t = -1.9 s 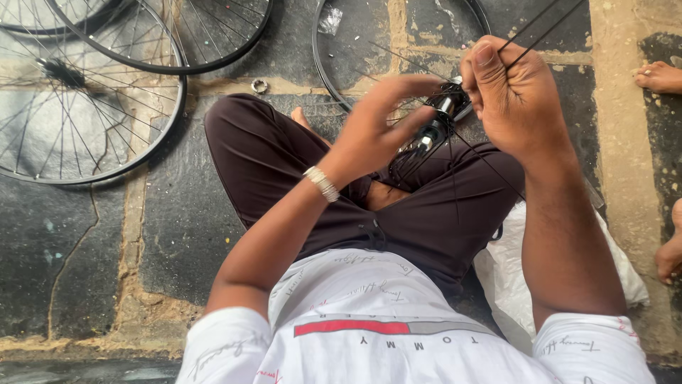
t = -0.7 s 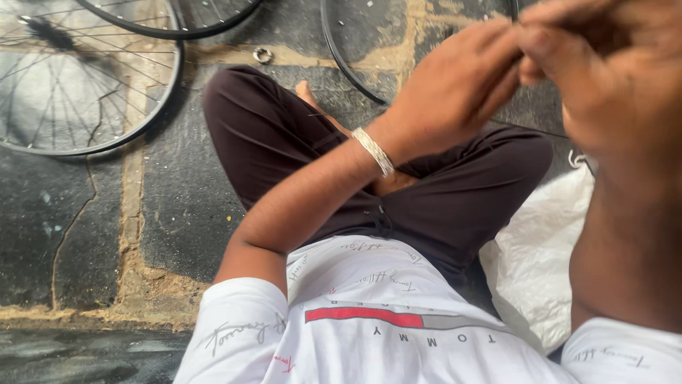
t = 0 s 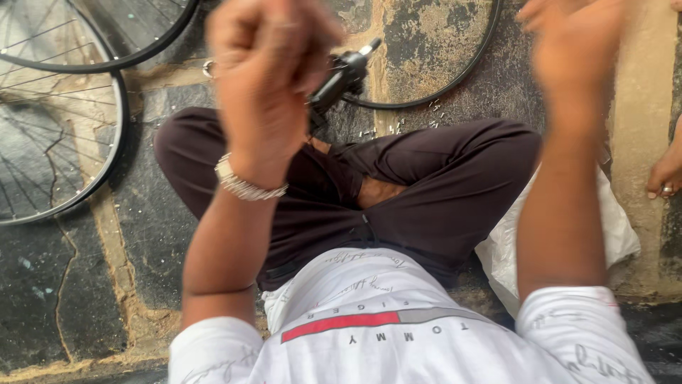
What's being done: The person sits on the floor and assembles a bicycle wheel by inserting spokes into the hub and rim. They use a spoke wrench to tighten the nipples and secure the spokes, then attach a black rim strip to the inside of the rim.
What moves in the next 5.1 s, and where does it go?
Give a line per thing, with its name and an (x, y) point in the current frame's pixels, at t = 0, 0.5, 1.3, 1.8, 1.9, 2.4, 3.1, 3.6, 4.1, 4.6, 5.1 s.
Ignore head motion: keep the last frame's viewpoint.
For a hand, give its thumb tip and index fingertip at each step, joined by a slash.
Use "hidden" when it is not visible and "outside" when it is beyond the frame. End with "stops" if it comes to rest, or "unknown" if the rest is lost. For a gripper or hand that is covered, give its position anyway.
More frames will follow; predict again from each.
black wheel hub with spokes: (336, 85) (340, 26) (366, 118) (404, 93) (407, 94) (406, 97) (397, 98) (395, 97) (411, 89) (407, 85) (385, 42)
black bicycle rim: (400, 16) outside hidden outside outside outside outside outside outside outside outside
left hand: (277, 15)/(297, 49) outside/(279, 41) (300, 13)/(329, 59) (315, 35)/(345, 72) (315, 35)/(343, 64) (317, 40)/(349, 69) (304, 44)/(336, 85) (307, 41)/(335, 79) (330, 23)/(352, 70) (330, 22)/(354, 53) outside
right hand: (495, 54)/(508, 31) (382, 117)/(383, 105) outside (573, 31)/(577, 77) (569, 36)/(571, 82) (580, 58)/(576, 98) (591, 65)/(590, 85) (602, 64)/(604, 70) (618, 79)/(622, 73) (556, 21)/(550, 27) outside

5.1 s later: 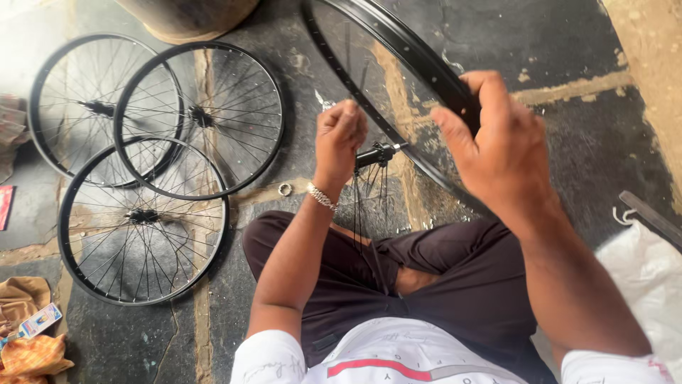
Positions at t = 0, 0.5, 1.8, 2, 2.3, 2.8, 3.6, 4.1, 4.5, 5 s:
black wheel hub with spokes: (368, 158) (369, 155) (395, 164) (396, 168) (397, 167) (398, 169) (400, 167) (402, 168) (403, 169) (417, 157)
black bicycle rim: (410, 96) (408, 101) (432, 122) (435, 124) (435, 132) (432, 135) (432, 136) (435, 137) (437, 137) (433, 132)
left hand: (349, 104)/(356, 126) (349, 93)/(367, 120) (392, 97)/(398, 117) (397, 99)/(403, 121) (398, 99)/(406, 120) (401, 101)/(408, 118) (404, 102)/(412, 119) (408, 104)/(413, 126) (406, 104)/(412, 125) (421, 115)/(418, 127)
right hand: (436, 113)/(464, 96) (415, 149)/(427, 66) (418, 184)/(426, 148) (426, 177)/(432, 140) (432, 177)/(435, 140) (428, 180)/(432, 140) (428, 181)/(432, 143) (428, 181)/(432, 143) (428, 182)/(432, 142) (419, 190)/(434, 155)

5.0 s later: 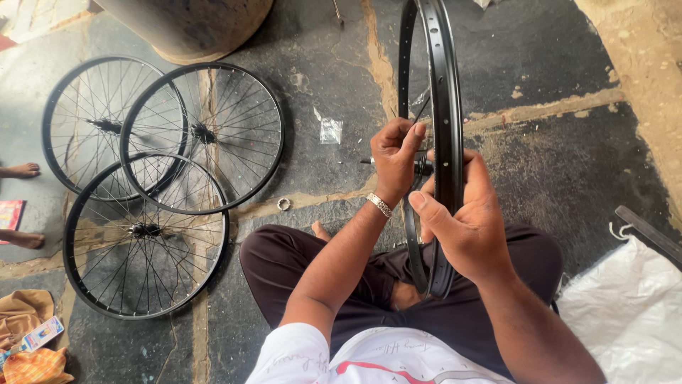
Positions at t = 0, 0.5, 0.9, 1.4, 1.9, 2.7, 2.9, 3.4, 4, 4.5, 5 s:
black wheel hub with spokes: (418, 166) (418, 172) (420, 177) (409, 167) (415, 160) (426, 163) (430, 164) (424, 182) (434, 179) (370, 175) (351, 170)
black bicycle rim: (432, 141) (429, 142) (426, 139) (396, 160) (395, 155) (409, 145) (412, 151) (395, 179) (413, 173) (402, 161) (406, 158)
left hand: (421, 126)/(418, 138) (423, 132)/(420, 141) (423, 135)/(424, 143) (382, 141)/(388, 148) (382, 147)/(386, 146) (397, 140)/(401, 148) (397, 140)/(402, 146) (392, 169)/(397, 163) (406, 147)/(414, 153) (391, 136)/(400, 145) (399, 130)/(404, 140)
right hand: (418, 196)/(433, 163) (413, 193)/(439, 174) (411, 194)/(436, 174) (498, 161)/(508, 157) (466, 220)/(469, 209) (463, 219)/(462, 217) (459, 209)/(463, 207) (469, 228)/(470, 223) (471, 198)/(468, 199) (506, 214)/(501, 206) (502, 200)/(501, 195)

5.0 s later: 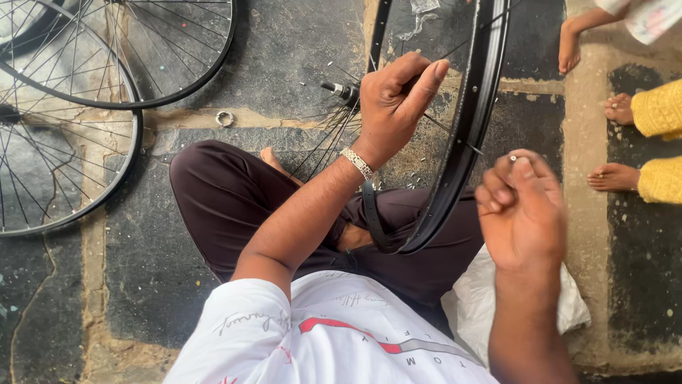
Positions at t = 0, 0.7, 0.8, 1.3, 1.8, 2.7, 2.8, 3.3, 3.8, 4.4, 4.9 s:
small silver spoke nipple: (513, 159) (497, 166) (501, 167) (502, 168) (497, 169) (496, 174) (497, 174) (499, 177) stops
left hand: (442, 65)/(434, 80) (450, 71)/(439, 84) (451, 71)/(439, 84) (450, 72)/(438, 86) (444, 72)/(438, 85) (448, 78)/(438, 90) (449, 79)/(439, 90) (449, 80)/(439, 91) (452, 79)/(441, 91) stops
right hand: (527, 164)/(517, 159) (492, 179)/(517, 169) (490, 173)/(522, 166) (480, 167)/(515, 164) (472, 184)/(520, 168) (481, 177)/(522, 174) (477, 166)/(516, 178) (475, 189)/(522, 179) (488, 173)/(521, 176) (479, 186)/(529, 190) (479, 194)/(532, 175)

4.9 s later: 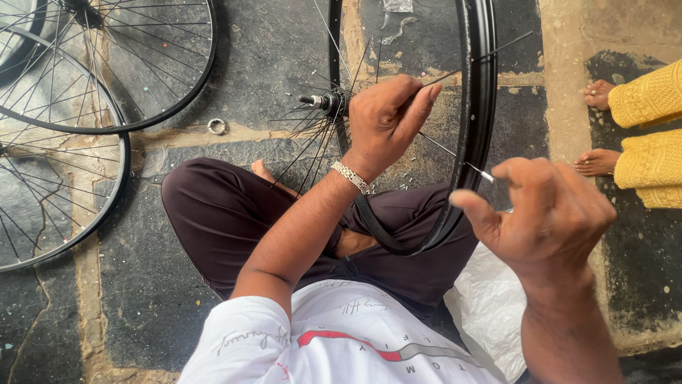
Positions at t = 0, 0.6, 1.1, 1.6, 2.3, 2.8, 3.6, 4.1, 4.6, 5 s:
black wheel hub with spokes: (342, 106) (345, 105) (343, 103) (341, 104) (337, 104) (332, 104) stops
small silver spoke nipple: hidden hidden hidden hidden (582, 69) (549, 52) (553, 46) (574, 38) (572, 38) (564, 41)
right hand: (467, 194)/(512, 174) (471, 175)/(502, 185) (457, 222)/(458, 229) (448, 227)/(440, 222) (587, 70)/(593, 68) (552, 50)/(565, 44) (555, 37)/(571, 42) (583, 39)/(598, 53) stops

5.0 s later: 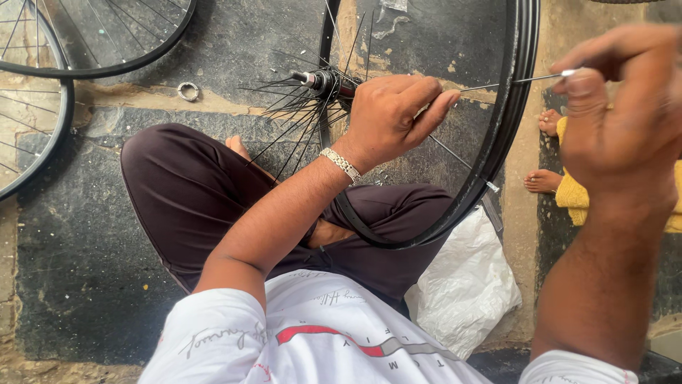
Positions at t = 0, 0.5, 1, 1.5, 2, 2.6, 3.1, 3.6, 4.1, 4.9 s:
black wheel hub with spokes: (340, 87) (340, 86) (339, 84) (339, 88) (334, 87) (339, 87) (341, 80) (373, 81) (369, 68) (374, 78)
black bicycle rim: (428, 91) (436, 87) (432, 70) (424, 65) (423, 83) (424, 86) (426, 95) (400, 89) (408, 86) (415, 95)
small silver spoke nipple: (492, 187) (498, 185) (502, 186) (506, 183) (486, 189) (483, 192) (470, 176) hidden hidden hidden
small silver spoke nipple: (569, 73) hidden hidden hidden (561, 78) (543, 67) (532, 59) hidden hidden hidden
left hand: (456, 95)/(434, 102) (461, 92)/(431, 106) (469, 95)/(439, 100) (467, 94)/(445, 97) (450, 98)/(426, 108) (449, 101)/(427, 111) (435, 80)/(424, 96) (353, 60)/(333, 45) (365, 123)/(355, 80) (341, 98)/(345, 87)
right hand: (592, 75)/(591, 87) (583, 76)/(579, 95) (539, 90)/(526, 108) (513, 90)/(501, 114) (561, 84)/(556, 89) (552, 72)/(552, 111) (511, 219)/(464, 177) (394, 190)/(405, 178) (388, 185)/(393, 173) (381, 186)/(384, 180)

